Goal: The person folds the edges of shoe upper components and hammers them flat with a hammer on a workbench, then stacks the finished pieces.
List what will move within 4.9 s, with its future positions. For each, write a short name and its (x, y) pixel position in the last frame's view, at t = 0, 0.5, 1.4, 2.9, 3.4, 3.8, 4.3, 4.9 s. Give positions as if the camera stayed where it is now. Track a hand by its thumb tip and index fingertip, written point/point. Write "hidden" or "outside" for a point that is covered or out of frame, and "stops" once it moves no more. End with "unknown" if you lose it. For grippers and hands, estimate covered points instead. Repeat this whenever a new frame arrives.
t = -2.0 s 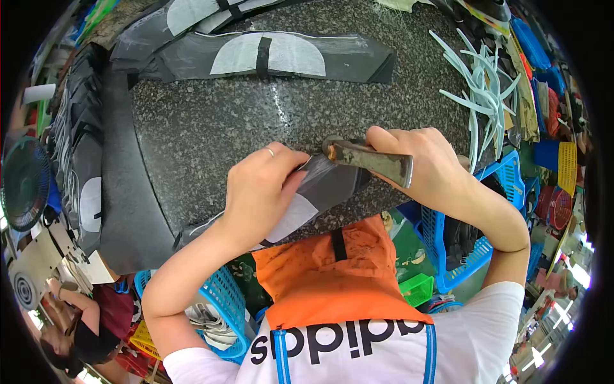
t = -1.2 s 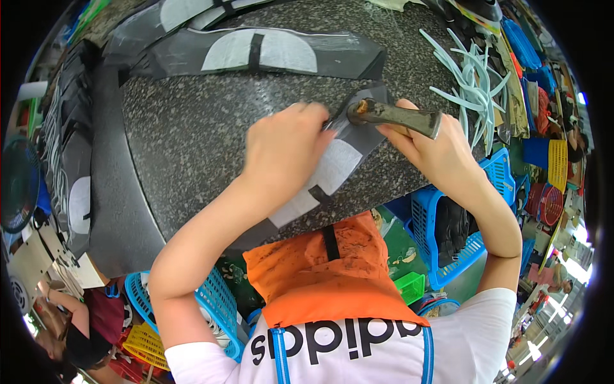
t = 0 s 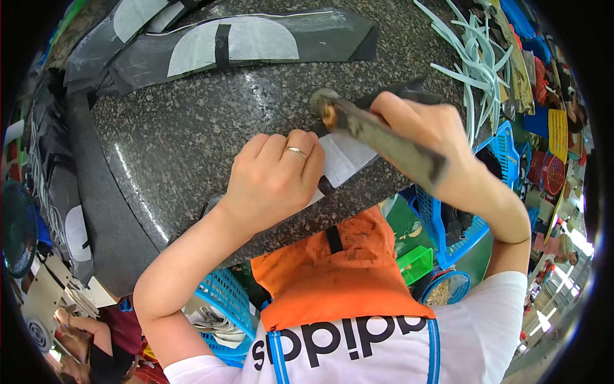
hammer with wooden handle: (374, 134) (332, 187) (285, 215) (463, 60) (407, 79) (363, 154) (349, 164) (376, 129)
dark gray shoe upper with white patch: (324, 173) (287, 199) (246, 245) outside outside outside outside hidden
dark gray shoe upper with white patch: (223, 44) (223, 44) (223, 44) (223, 44) (256, 219) (264, 211) (275, 214) (280, 199)
left hand: (299, 154)/(307, 144) (278, 182)/(275, 170) (238, 224)/(229, 219) (206, 33)/outside (309, 180)/(296, 155) (295, 163)/(293, 149) (279, 188)/(284, 176) (281, 166)/(261, 166)
right hand: (371, 135)/(379, 125) (336, 167)/(356, 153) (296, 210)/(296, 197) (430, 67)/(431, 61) (384, 92)/(388, 73) (376, 166)/(389, 148) (353, 163)/(372, 151) (366, 146)/(378, 133)

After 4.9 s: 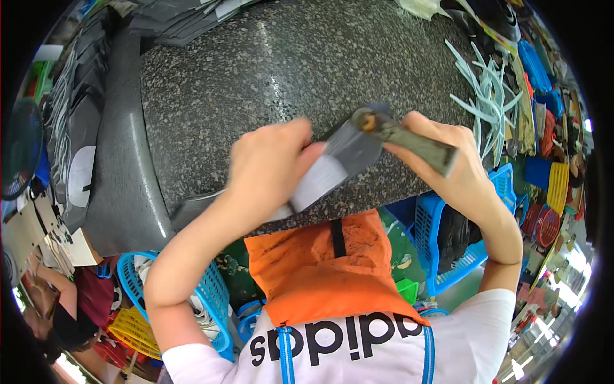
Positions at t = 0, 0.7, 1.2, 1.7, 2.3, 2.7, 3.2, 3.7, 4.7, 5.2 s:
hammer with wooden handle: (403, 137) (402, 130) (384, 150) (398, 123) (355, 169) (320, 193) (297, 214) (278, 216) (472, 91) (437, 65)
dark gray shoe upper with white patch: (299, 190) (315, 181) (331, 175) (340, 160) (325, 179) (315, 178) (298, 180) (295, 173) outside outside
left hand: (311, 157)/(293, 152) (307, 153)/(320, 144) (316, 162)/(320, 152) (321, 145)/(327, 131) (288, 171)/(290, 158) (268, 187)/(272, 176) (242, 209)/(245, 197) (226, 217)/(219, 206) outside (100, 155)/(79, 158)
right hand: (392, 151)/(404, 141) (398, 142)/(412, 132) (390, 148)/(395, 136) (395, 139)/(397, 129) (353, 169)/(369, 152) (329, 178)/(342, 164) (306, 199)/(317, 186) (283, 206)/(296, 194) (447, 90)/(459, 74) (418, 78)/(426, 59)

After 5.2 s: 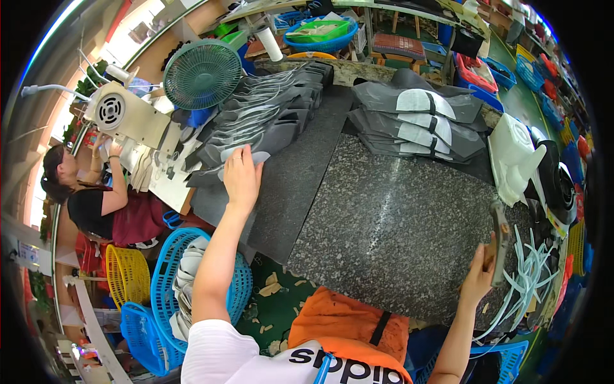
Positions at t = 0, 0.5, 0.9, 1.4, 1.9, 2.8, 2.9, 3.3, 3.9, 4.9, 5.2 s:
hammer with wooden handle: (497, 242) (465, 257) (451, 293) (452, 288) (431, 291) (459, 282) (445, 287) (469, 273) (439, 290) (435, 284) (441, 274)
dark gray shoe upper with white patch: (245, 161) (303, 235) (375, 282) (384, 283) (380, 291) (408, 287) (404, 289) (420, 284) (409, 285) (399, 281) (407, 277)
left hand: (260, 161)/(247, 146) (324, 227)/(320, 226) (404, 272)/(407, 266) (409, 281)/(418, 278) (392, 278)/(402, 273) (402, 273)/(414, 274) (403, 272)/(413, 270) (410, 271)/(421, 267) (396, 271)/(406, 262) (373, 269)/(383, 264) (377, 272)/(390, 266)
right hand: (482, 249)/(492, 237) (456, 260)/(466, 248) (453, 301)/(461, 291) (449, 299)/(459, 293) (433, 296)/(444, 291) (454, 285)/(463, 282) (447, 286)/(455, 283) (454, 281)/(459, 273) (438, 289)/(448, 286) (424, 288)/(435, 284) (428, 283)/(433, 275)

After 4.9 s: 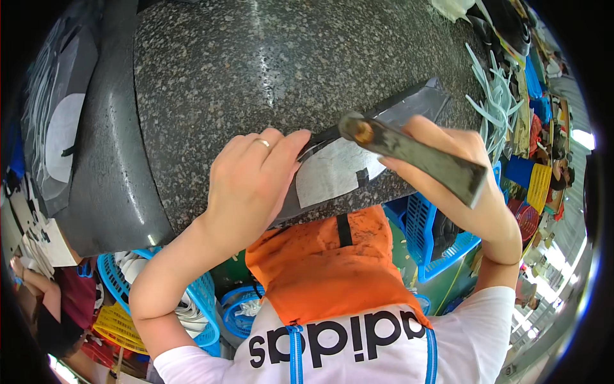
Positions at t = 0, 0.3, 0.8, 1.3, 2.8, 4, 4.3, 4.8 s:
hammer with wooden handle: (408, 152) (410, 132) (352, 173) (329, 193) (479, 106) (276, 132) (276, 145) (372, 207)
dark gray shoe upper with white patch: (347, 168) (357, 157) (348, 165) (335, 166) hidden hidden hidden hidden
dark gray shoe upper with white patch: (64, 137) (64, 137) (64, 137) (64, 137) (64, 137) (132, 193) (171, 200) (111, 144)
dark gray shoe upper with white patch: hidden hidden hidden hidden hidden (140, 200) (218, 198) (265, 244)
left hand: (292, 162)/(305, 149) (302, 161)/(317, 145) (281, 174)/(286, 165) (258, 191)/(264, 184) unknown
right hand: (393, 163)/(406, 150) (396, 152)/(397, 136) (358, 164)/(376, 152) (330, 186)/(348, 160) (460, 111)/(466, 96) (284, 125)/(277, 111) (286, 132)/(282, 126) (371, 207)/(379, 202)

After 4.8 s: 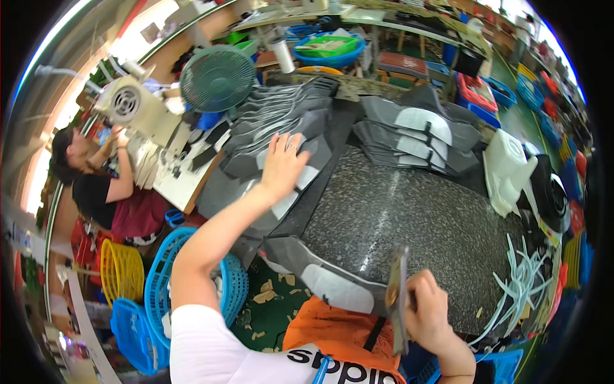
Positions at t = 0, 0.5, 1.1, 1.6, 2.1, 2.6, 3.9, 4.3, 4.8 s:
hammer with wooden handle: (398, 298) (446, 294) (441, 290) (423, 294) (460, 281) (447, 289) (397, 293) (377, 294) (361, 289)
dark gray shoe upper with white patch: (336, 286) (371, 284) (373, 292) (380, 300) (398, 299) (401, 301) (390, 294) (396, 285) (397, 280)
left hand: (310, 173)/(311, 166) (405, 277)/(412, 272) (399, 280)/(407, 275) (393, 283)/(395, 278) (409, 277)/(418, 272) (402, 280)/(412, 276) (369, 273)/(376, 268) (346, 273)/(355, 268) (329, 276)/(336, 265)
right hand: (398, 301)/(403, 292) (449, 296)/(457, 288) (442, 296)/(450, 292) (431, 294)/(440, 292) (453, 287)/(461, 283) (447, 289)/(454, 282) (401, 291)/(414, 284) (386, 287)/(400, 283) (369, 284)/(383, 283)

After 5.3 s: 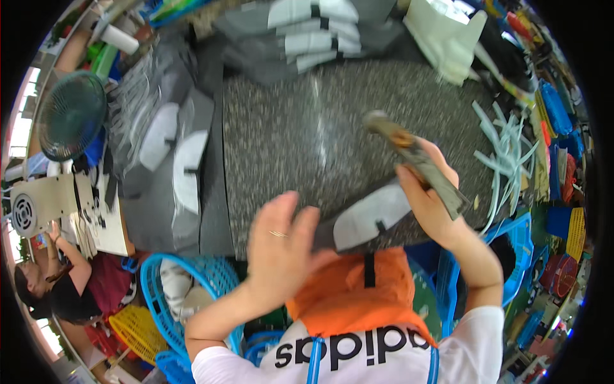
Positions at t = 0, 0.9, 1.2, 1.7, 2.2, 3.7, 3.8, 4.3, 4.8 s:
hammer with wooden handle: (414, 160) (407, 174) (434, 203) (448, 217) (432, 219) (397, 207) (398, 209) (435, 209) (417, 203)
dark gray shoe upper with white patch: (190, 170) (198, 161) (166, 205) (336, 221) (343, 215) (389, 240) (382, 240) (389, 220) (375, 226)
left hand: (325, 253)/(319, 212) (209, 165)/(175, 146) (191, 179)/(163, 170) (386, 210)/(384, 197) (381, 210)/(390, 204) (352, 196)/(357, 188) (341, 193)/(347, 185) (380, 189)/(376, 181) (363, 207)/(376, 197)
right hand: (404, 173)/(409, 155) (412, 188)/(419, 157) (433, 214)/(437, 189) (447, 226)/(450, 210) (433, 217)/(447, 212) (404, 219)/(413, 212) (402, 219)/(416, 211) (438, 215)/(447, 211) (422, 206)/(436, 202)

